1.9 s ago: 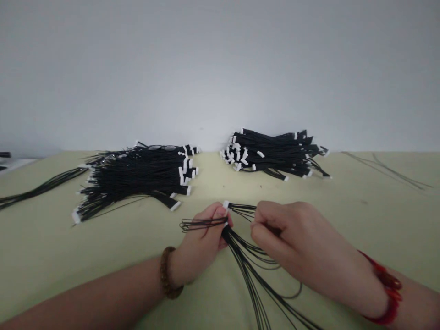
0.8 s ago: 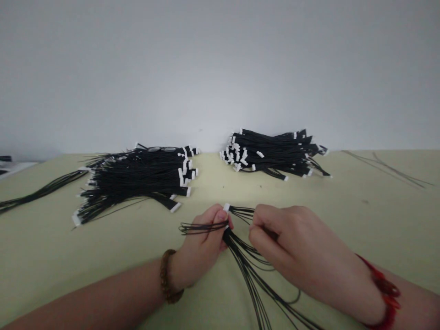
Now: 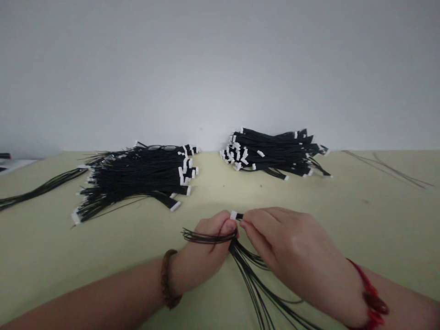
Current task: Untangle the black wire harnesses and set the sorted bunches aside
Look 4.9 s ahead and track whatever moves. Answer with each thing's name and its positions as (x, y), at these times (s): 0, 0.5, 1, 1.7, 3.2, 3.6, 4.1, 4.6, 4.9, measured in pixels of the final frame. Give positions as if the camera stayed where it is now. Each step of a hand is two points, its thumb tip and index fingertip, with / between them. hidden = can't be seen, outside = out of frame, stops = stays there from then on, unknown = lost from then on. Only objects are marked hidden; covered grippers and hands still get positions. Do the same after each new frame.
black wire harness with white connectors: (241, 248) (237, 238) (235, 238) (235, 236) (233, 238) (239, 244) (234, 236) stops
left hand: (235, 223)/(230, 240) (229, 208)/(229, 226) (228, 210)/(230, 228) (227, 209)/(227, 220) unknown
right hand: (248, 225)/(253, 238) (285, 274)/(283, 297) (246, 240)/(252, 255) (340, 150)/(299, 149) (252, 230)/(260, 242) (250, 229)/(249, 236) (242, 243)/(245, 256) (269, 215)/(262, 218) (350, 135)/(345, 121)

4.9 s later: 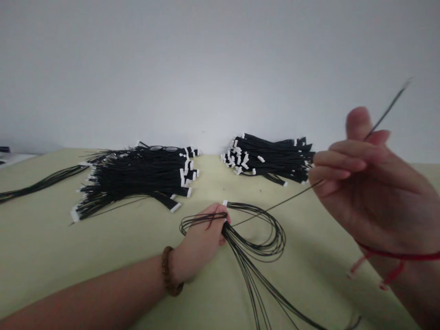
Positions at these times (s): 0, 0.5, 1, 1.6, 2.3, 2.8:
left hand: (228, 212)/(227, 223) (229, 210)/(230, 227) (229, 211)/(230, 229) (231, 215)/(230, 234) (228, 208)/(228, 226) (229, 212)/(229, 229)
right hand: (346, 143)/(341, 131) (252, 220)/(258, 226) (251, 221)/(254, 225) (251, 223)/(253, 228) (256, 253)/(256, 270) (243, 242)/(248, 257)

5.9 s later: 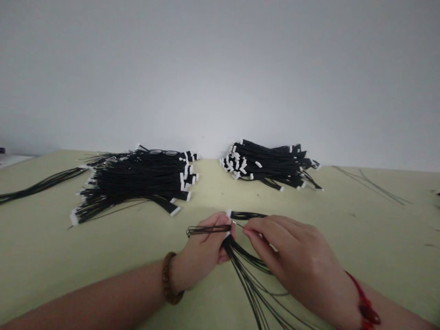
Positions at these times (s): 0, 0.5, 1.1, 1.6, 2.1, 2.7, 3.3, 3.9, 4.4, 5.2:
black wire harness with white connectors: (238, 248) (238, 250) (238, 252) (242, 257) (239, 250) (238, 245) (237, 247) (238, 245) (238, 251) (239, 255)
left hand: (233, 216)/(232, 236) (233, 218)/(234, 240) (231, 220)/(232, 240) (236, 228)/(235, 246) (232, 220)/(232, 234) (231, 217)/(230, 232) (233, 221)/(231, 237) (229, 219)/(229, 230) (232, 221)/(230, 238) (232, 224)/(233, 245)
right hand: (253, 237)/(247, 235) (249, 243)/(242, 235) (248, 244)/(243, 241) (247, 244)/(243, 244) (272, 233)/(268, 225) (261, 266)/(266, 287) (245, 249)/(248, 261) (338, 157)/(307, 151) (259, 236)/(265, 251) (260, 241)/(269, 255)

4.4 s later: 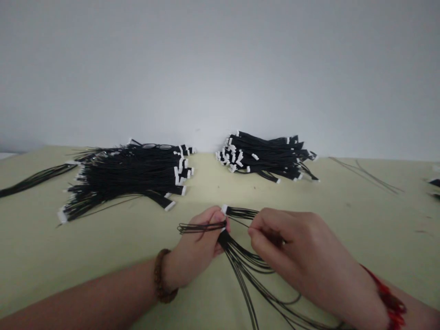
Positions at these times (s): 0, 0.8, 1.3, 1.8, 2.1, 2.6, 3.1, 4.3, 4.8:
black wire harness with white connectors: (234, 245) (235, 249) (234, 240) (233, 239) (233, 240) (232, 236) (230, 240) (233, 246) (234, 240)
left hand: (228, 215)/(226, 232) (228, 217)/(229, 238) (227, 211)/(226, 227) (226, 212)/(227, 229) (228, 212)/(226, 229) (225, 211)/(224, 220) (227, 213)/(225, 227) (230, 217)/(227, 233) (227, 212)/(227, 227)
right hand: (256, 229)/(262, 244) (257, 234)/(265, 248) (270, 235)/(273, 238) (244, 250)/(247, 267) (248, 245)/(254, 261) (344, 163)/(317, 186) (254, 229)/(254, 231) (253, 234)/(249, 233) (259, 229)/(257, 232)

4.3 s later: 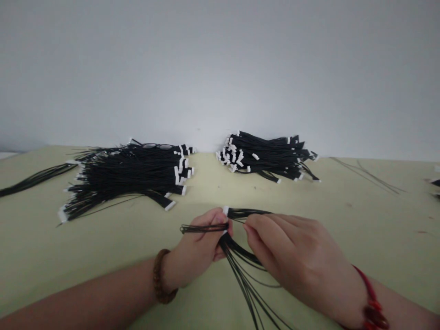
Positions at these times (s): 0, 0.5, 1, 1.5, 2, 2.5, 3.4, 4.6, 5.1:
left hand: (231, 216)/(227, 232) (228, 211)/(227, 227) (228, 212)/(226, 227) (228, 214)/(226, 228) (226, 213)/(225, 220) (227, 209)/(226, 223) (223, 210)/(225, 226) (229, 218)/(227, 236) (229, 221)/(226, 239)
right hand: (253, 234)/(249, 234) (259, 229)/(258, 232) (236, 243)/(238, 256) (248, 242)/(239, 241) (331, 154)/(318, 150) (252, 229)/(262, 242) (247, 243)/(254, 256) (243, 231)/(253, 247) (243, 232)/(252, 248)

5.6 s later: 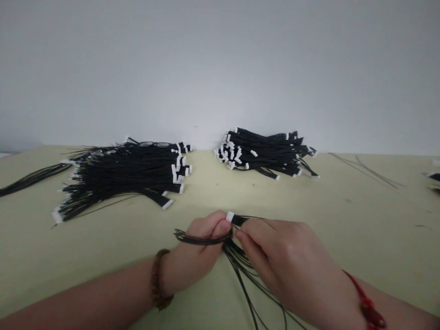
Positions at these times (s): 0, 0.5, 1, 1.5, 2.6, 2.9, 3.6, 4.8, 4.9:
black wire harness with white connectors: (236, 249) (236, 250) (232, 244) (233, 248) (232, 236) (230, 240) (232, 237) (232, 243) (232, 243)
left hand: (229, 223)/(226, 240) (231, 224)/(226, 241) (228, 213)/(226, 231) (229, 219)/(227, 238) (227, 210)/(225, 225) (229, 212)/(227, 231) (229, 211)/(226, 224) (226, 214)/(226, 231) (226, 213)/(226, 230)
right hand: (244, 234)/(253, 252) (247, 236)/(251, 252) (247, 234)/(256, 249) (245, 235)/(256, 254) (256, 256)/(258, 271) (239, 249)/(245, 266) (252, 239)/(245, 250) (253, 232)/(260, 244) (253, 234)/(260, 246)

